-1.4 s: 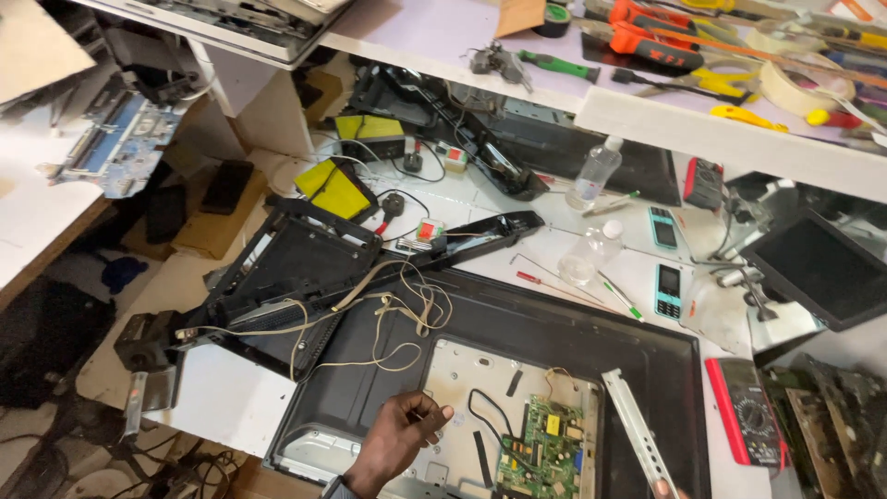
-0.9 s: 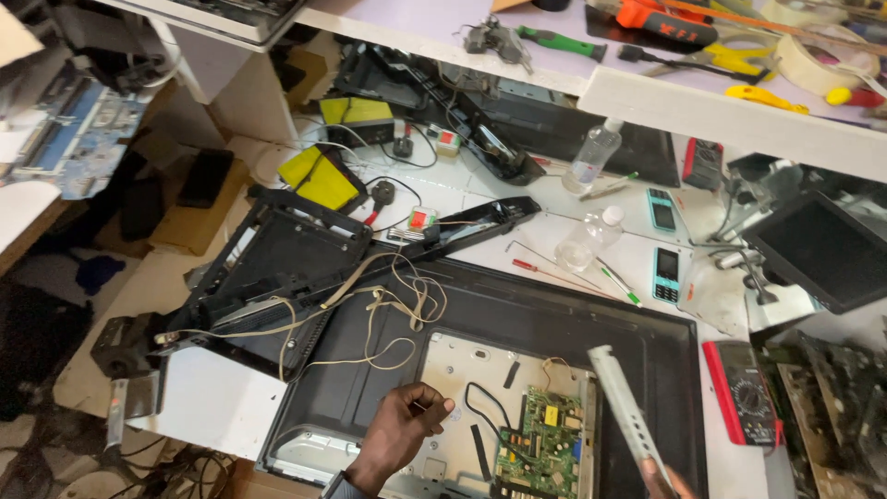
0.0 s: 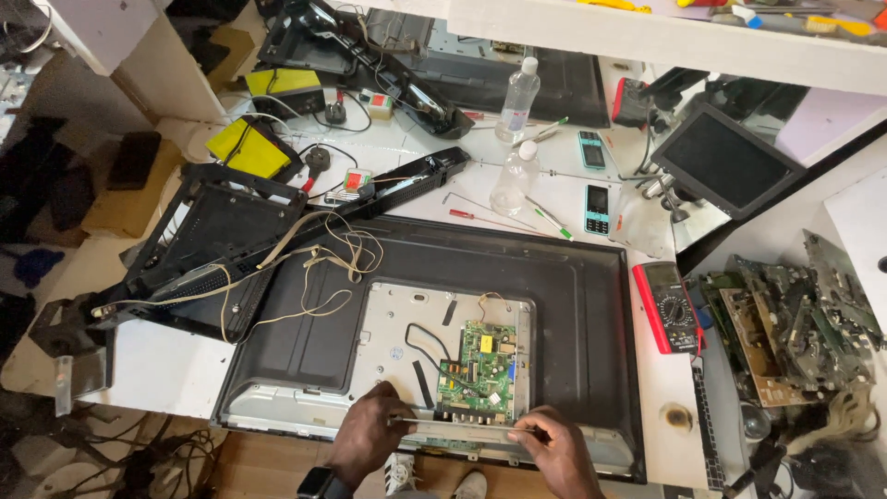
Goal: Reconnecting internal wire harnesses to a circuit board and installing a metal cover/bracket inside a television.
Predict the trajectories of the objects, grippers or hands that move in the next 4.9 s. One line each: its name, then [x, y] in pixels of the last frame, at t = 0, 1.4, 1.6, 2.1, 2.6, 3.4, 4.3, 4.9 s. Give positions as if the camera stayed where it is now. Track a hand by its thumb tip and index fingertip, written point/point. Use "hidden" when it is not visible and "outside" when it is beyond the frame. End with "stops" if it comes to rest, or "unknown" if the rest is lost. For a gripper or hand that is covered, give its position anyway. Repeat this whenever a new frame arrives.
silver metal bracket strip: [460, 431] [485, 483] [498, 478] [534, 445] [531, 437] [528, 429] [545, 434] [465, 431]
left hand: [412, 426]/[416, 424] [436, 436]/[449, 430] [422, 446]/[420, 446] [433, 455]/[407, 489] [412, 438]/[400, 485] [401, 425]/[393, 480] [442, 475]/[491, 438] [421, 425]/[398, 412]
right hand: [513, 434]/[519, 438] [542, 473]/[547, 475] [555, 470]/[559, 473] [595, 458]/[599, 457] [597, 451]/[599, 451] [585, 445]/[589, 445] [599, 465]/[604, 461] [522, 435]/[524, 441]

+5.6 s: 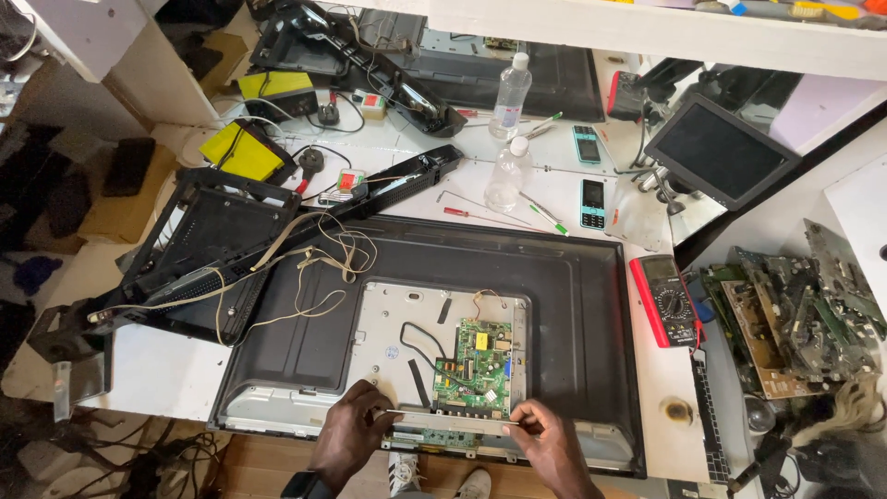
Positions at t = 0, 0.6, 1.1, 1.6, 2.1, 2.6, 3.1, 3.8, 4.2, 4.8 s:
left hand: [400, 414]/[390, 415] [392, 416]/[385, 420] [388, 412]/[378, 416] [390, 404]/[379, 402] [364, 405]/[376, 401] [365, 406]/[374, 402] [360, 399]/[379, 403] [400, 399]/[397, 403] [401, 400]/[401, 401] [417, 406]/[409, 408]
right hand: [506, 427]/[512, 425] [511, 431]/[510, 432] [509, 426]/[510, 427] [506, 428]/[505, 427] [503, 429]/[494, 413] [502, 435]/[512, 402] [502, 426]/[514, 395] [498, 425]/[488, 406] [484, 431]/[482, 402] [486, 425]/[478, 405]

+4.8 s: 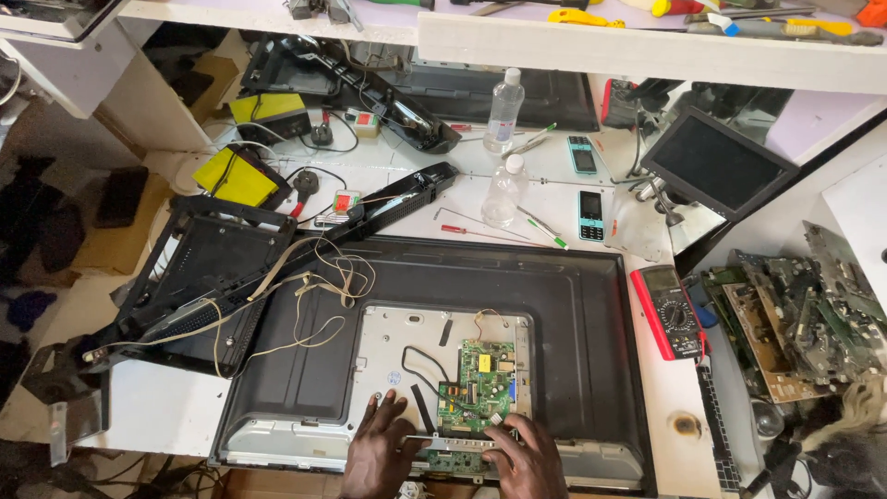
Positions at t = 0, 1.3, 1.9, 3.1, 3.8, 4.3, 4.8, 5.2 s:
silver metal bracket strip: [452, 444] [464, 442] [467, 442] [470, 445] [460, 444] hidden hidden hidden
long black plastic speaker cover: [272, 270] [272, 270] [272, 270] [272, 270] [272, 270] [272, 270] [261, 272] [255, 331]
beige wire harness: [322, 281] [322, 281] [322, 281] [322, 281] [322, 281] [322, 281] [324, 281] [333, 318]
left hand: [422, 435]/[414, 436] [433, 435]/[418, 425] [431, 438]/[418, 428] [432, 440]/[420, 432] [421, 436]/[410, 409] [236, 280]/[226, 263] [239, 285]/[218, 264] [244, 369]/[197, 331]
right hand: [493, 450]/[485, 429] [511, 446]/[524, 412] [523, 403]/[528, 377] [547, 416]/[541, 392] [529, 369]/[530, 360] [496, 363]/[502, 352] unknown

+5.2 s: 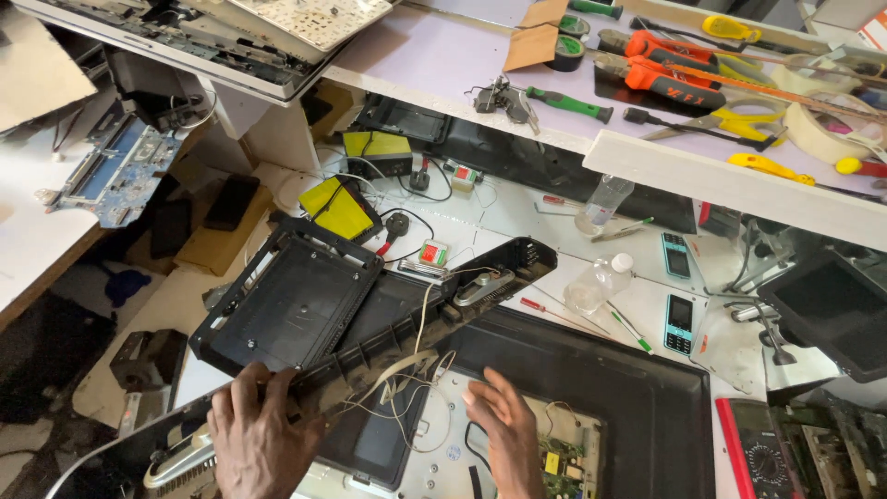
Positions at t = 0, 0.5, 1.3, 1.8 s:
long black plastic speaker cover: [333, 377] [365, 451] [418, 445] [402, 399]
beige wire harness: [409, 381] [408, 403] [419, 388] [461, 443]
left hand: [324, 425]/[292, 376] outside/[301, 487] outside/[381, 477] [377, 460]/[357, 452]
right hand: [471, 388]/[485, 373] [450, 406]/[497, 395] [476, 416]/[475, 381] [488, 440]/[470, 437]

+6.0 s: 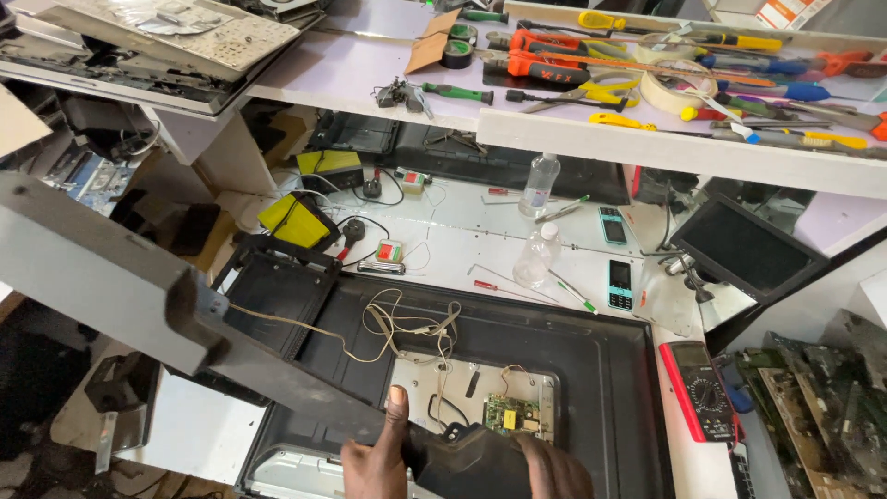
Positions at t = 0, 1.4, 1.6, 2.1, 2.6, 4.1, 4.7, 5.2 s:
long black plastic speaker cover: [326, 405] [399, 470] [412, 414] [432, 406] [444, 406] stops
left hand: [420, 409]/[406, 404] [275, 496]/[306, 489] outside/[395, 486] outside/[419, 489] outside/[406, 476] [401, 485]/[409, 471] stops

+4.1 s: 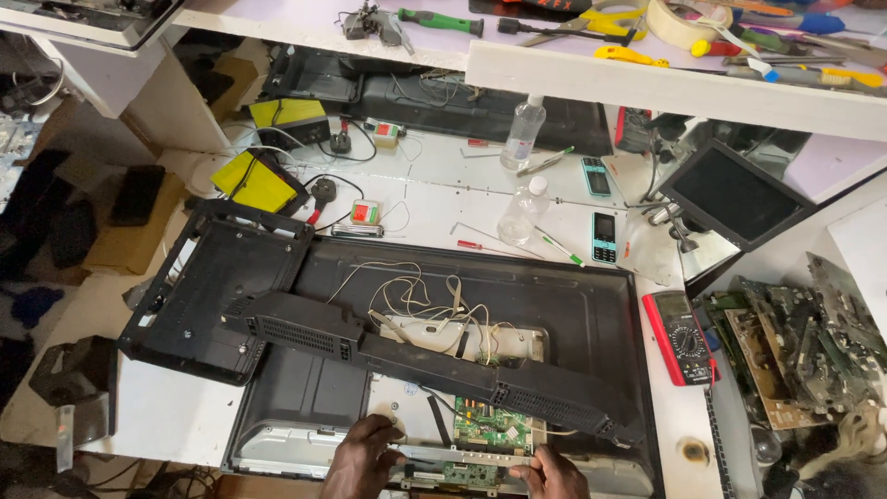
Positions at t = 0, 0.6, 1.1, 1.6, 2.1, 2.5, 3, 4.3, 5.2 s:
silver metal bracket strip: [462, 456] [453, 458] [451, 459] [450, 457] [448, 457] [450, 457] [440, 457] [458, 456] [458, 456]
long black plastic speaker cover: [434, 371] [434, 371] [434, 371] [434, 371] [434, 371] [434, 371] [434, 371] [404, 404] [411, 496]
left hand: [394, 451]/[401, 437] [393, 456]/[402, 436] [395, 455]/[402, 436] [396, 454]/[403, 435] [395, 453]/[405, 436] [399, 453]/[403, 434] [408, 451]/[403, 434] [196, 336]/[169, 348] [248, 455]/[223, 451]
right hand: [520, 467]/[528, 467] [497, 470]/[497, 445] [497, 460]/[494, 446] [497, 454]/[494, 451] [491, 460]/[491, 450] [483, 449]/[492, 452] [483, 449]/[487, 448] [570, 474]/[593, 408] outside/[582, 481]

